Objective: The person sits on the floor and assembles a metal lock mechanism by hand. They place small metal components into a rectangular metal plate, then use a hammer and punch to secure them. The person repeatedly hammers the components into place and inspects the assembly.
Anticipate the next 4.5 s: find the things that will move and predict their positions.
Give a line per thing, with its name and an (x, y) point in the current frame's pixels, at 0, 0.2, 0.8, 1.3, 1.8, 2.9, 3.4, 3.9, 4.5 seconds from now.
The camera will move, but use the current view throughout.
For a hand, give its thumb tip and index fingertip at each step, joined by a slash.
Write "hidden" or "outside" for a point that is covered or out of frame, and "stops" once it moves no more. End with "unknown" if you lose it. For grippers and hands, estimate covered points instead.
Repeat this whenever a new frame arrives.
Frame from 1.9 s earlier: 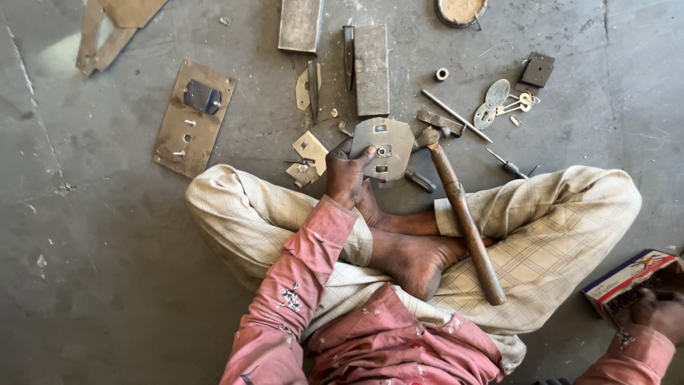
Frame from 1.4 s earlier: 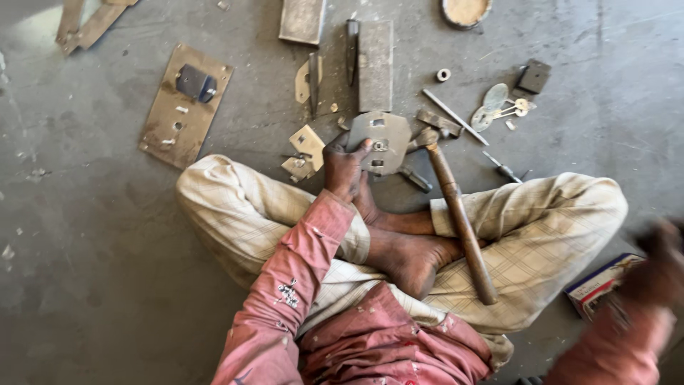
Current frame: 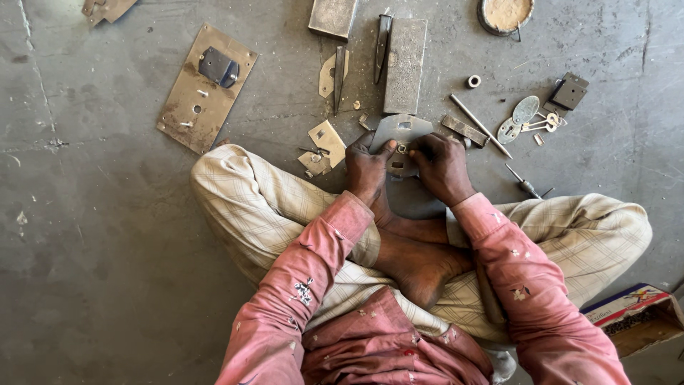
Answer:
octagonal metal lock plate: (402, 145) (404, 144) (410, 141) (414, 147) (414, 148) (383, 79) (393, 76) (398, 74) (396, 83)
wooden-handled ball-peen hammer: (486, 283) (486, 283) (486, 283) (486, 283) (486, 283) (486, 283) (476, 230) (481, 229) (466, 156)
left hand: (397, 141)/(392, 135) (397, 140)/(392, 134) (385, 137)/(394, 136) (406, 154)/(390, 122) (406, 152)/(388, 132) (377, 63)/(381, 58) (384, 62)/(388, 66) (381, 50)/(371, 58) (386, 58)/(383, 67)
right hand: (413, 152)/(417, 146) (414, 148)/(427, 141) (420, 144)/(439, 124) (423, 152)/(437, 128) (425, 155)/(442, 136) (467, 187)/(478, 170) (464, 224)/(483, 193) (470, 224)/(487, 195) (460, 176)/(475, 161)

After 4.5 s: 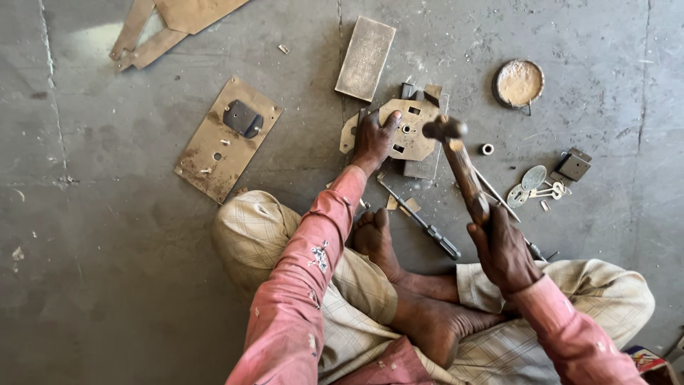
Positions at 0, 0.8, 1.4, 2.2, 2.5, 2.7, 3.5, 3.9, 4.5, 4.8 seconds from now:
octagonal metal lock plate: (408, 129) (411, 120) (410, 123) (412, 122) (414, 122) (411, 131) (413, 122) (414, 118) (381, 103) (404, 163)
wooden-handled ball-peen hammer: (478, 205) (611, 203) (483, 196) (481, 198) (602, 227) (487, 196) (486, 186) (476, 184) (484, 299) (484, 299)
left hand: (402, 107)/(395, 113) (402, 110)/(396, 115) (404, 109)/(398, 114) (403, 104)/(390, 101) (405, 107)/(401, 109) (402, 105)/(404, 106) (406, 106)/(401, 110) (406, 107)/(401, 108) (390, 126)/(376, 106) (377, 213)/(382, 145)
right hand: (473, 225)/(487, 211) (523, 213)/(520, 196) (483, 216)/(495, 211) (475, 216)/(491, 210) (490, 214)/(504, 205) (481, 215)/(492, 208) (477, 206)/(493, 199) (473, 204)/(491, 200) (515, 229)/(518, 235) (517, 170)/(519, 167)

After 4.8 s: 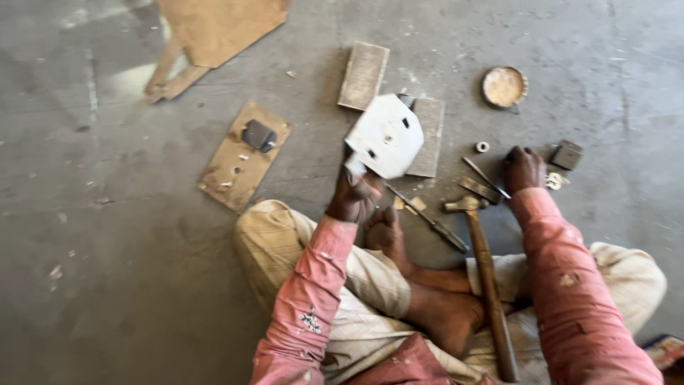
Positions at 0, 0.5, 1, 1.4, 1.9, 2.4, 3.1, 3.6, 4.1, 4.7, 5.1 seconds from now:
octagonal metal lock plate: (386, 137) (422, 153) (430, 156) (427, 155) (420, 168) (399, 115) (404, 116) (404, 121) stops
wooden-handled ball-peen hammer: (487, 283) (487, 283) hidden hidden hidden (484, 264) (484, 267) (485, 215) (468, 178) (461, 162) (463, 176)
left hand: (365, 182)/(367, 125) (408, 159)/(408, 131) (417, 158)/(414, 136) (416, 156)/(412, 135) (415, 161)/(414, 139) (397, 113)/(388, 98) (407, 106)/(383, 117) (418, 101)/(393, 87) (419, 101)/(391, 90) (413, 102)/(388, 89) (419, 100)/(394, 86)
right hand: (505, 155)/(507, 152) (450, 161)/(445, 152) (441, 160)/(446, 137) (458, 150)/(458, 141) (449, 157)/(444, 157) (484, 233)/(495, 230) (491, 261)/(482, 247) (481, 242)/(491, 217) (466, 199)/(472, 159) (462, 191)/(469, 152) (472, 197)/(473, 165)

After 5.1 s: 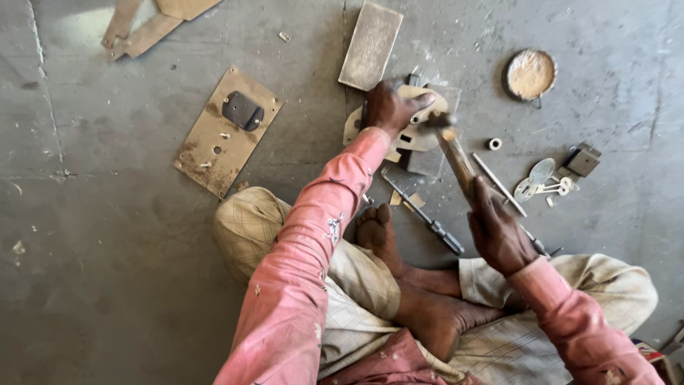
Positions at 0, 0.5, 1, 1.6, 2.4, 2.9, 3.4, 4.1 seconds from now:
wooden-handled ball-peen hammer: (476, 195) (492, 204) (570, 157) (481, 193) (473, 200) (493, 231) (480, 216) (495, 190)
left hand: (436, 97)/(409, 76) (435, 104)/(413, 87) (432, 107)/(406, 88) (437, 100)/(408, 78) (435, 100)/(419, 88) (388, 147)/(398, 151) (413, 125)/(405, 124) (415, 114)/(398, 103)
right hand: (482, 217)/(490, 186) (485, 222)/(493, 192) (506, 226)/(522, 197) (477, 209)/(487, 179) (472, 222)/(479, 184) (485, 253)/(508, 214) (471, 236)/(486, 200) (481, 222)/(505, 189)

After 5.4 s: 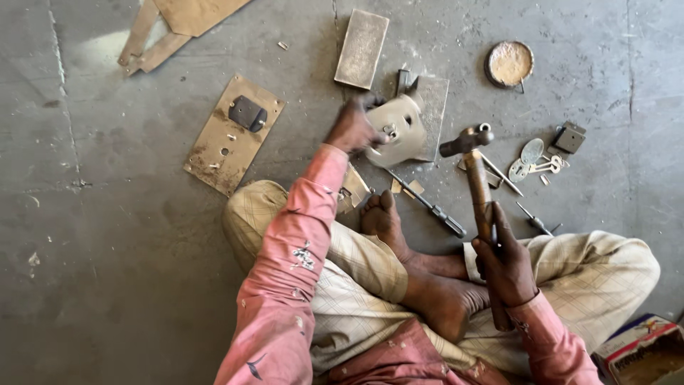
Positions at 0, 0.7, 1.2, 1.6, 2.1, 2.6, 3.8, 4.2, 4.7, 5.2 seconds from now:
octagonal metal lock plate: (393, 132) (406, 136) (400, 143) (404, 139) (400, 129) (396, 130) (400, 127) (409, 176) (398, 132) (397, 125)
wooden-handled ball-peen hammer: (484, 216) (464, 206) (474, 198) (474, 185) (453, 190) (452, 183) (481, 266) (468, 253) (468, 253) (473, 221)
left hand: (386, 141)/(380, 107) (407, 126)/(385, 124) (396, 128)/(388, 121) (401, 126)/(394, 120) (398, 124)/(380, 114) (395, 122)/(383, 113) (372, 100)/(398, 103) (415, 174)/(431, 146) (395, 121)/(390, 103) (397, 115)/(376, 104)
right hand: (476, 245)/(496, 203) (459, 231)/(472, 191) (469, 226)/(489, 193) (469, 220)/(483, 185) (457, 221)/(457, 185) (453, 212)/(461, 173) (477, 262)/(484, 232) (469, 223)/(481, 199) (410, 158)/(407, 160) (463, 239)/(484, 199)

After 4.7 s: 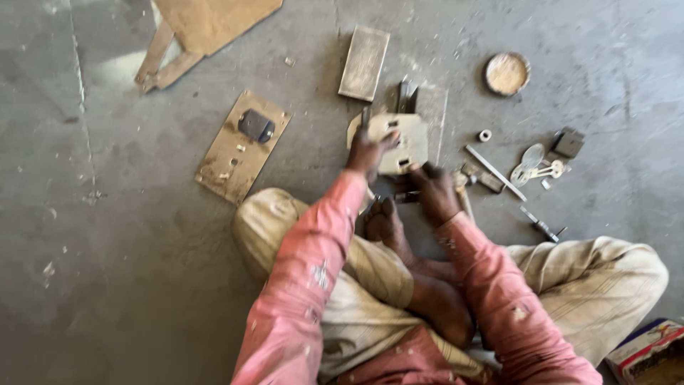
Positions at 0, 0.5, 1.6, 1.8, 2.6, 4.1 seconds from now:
octagonal metal lock plate: (398, 143) (397, 138) (392, 123) (372, 106) (386, 105) (390, 104)
wooden-handled ball-peen hammer: (467, 214) (477, 226) (482, 261) (479, 265) (479, 265) (497, 174)
left hand: (395, 133)/(389, 116) (397, 128)/(376, 118) (375, 130)/(370, 102) (372, 125)/(368, 95) (388, 107)/(377, 93) (397, 105)/(370, 97)
right hand: (411, 168)/(408, 170) (468, 245)/(486, 204) (475, 248)/(483, 226) (452, 191)/(469, 170) (433, 167)/(457, 140) (475, 193)/(509, 162)

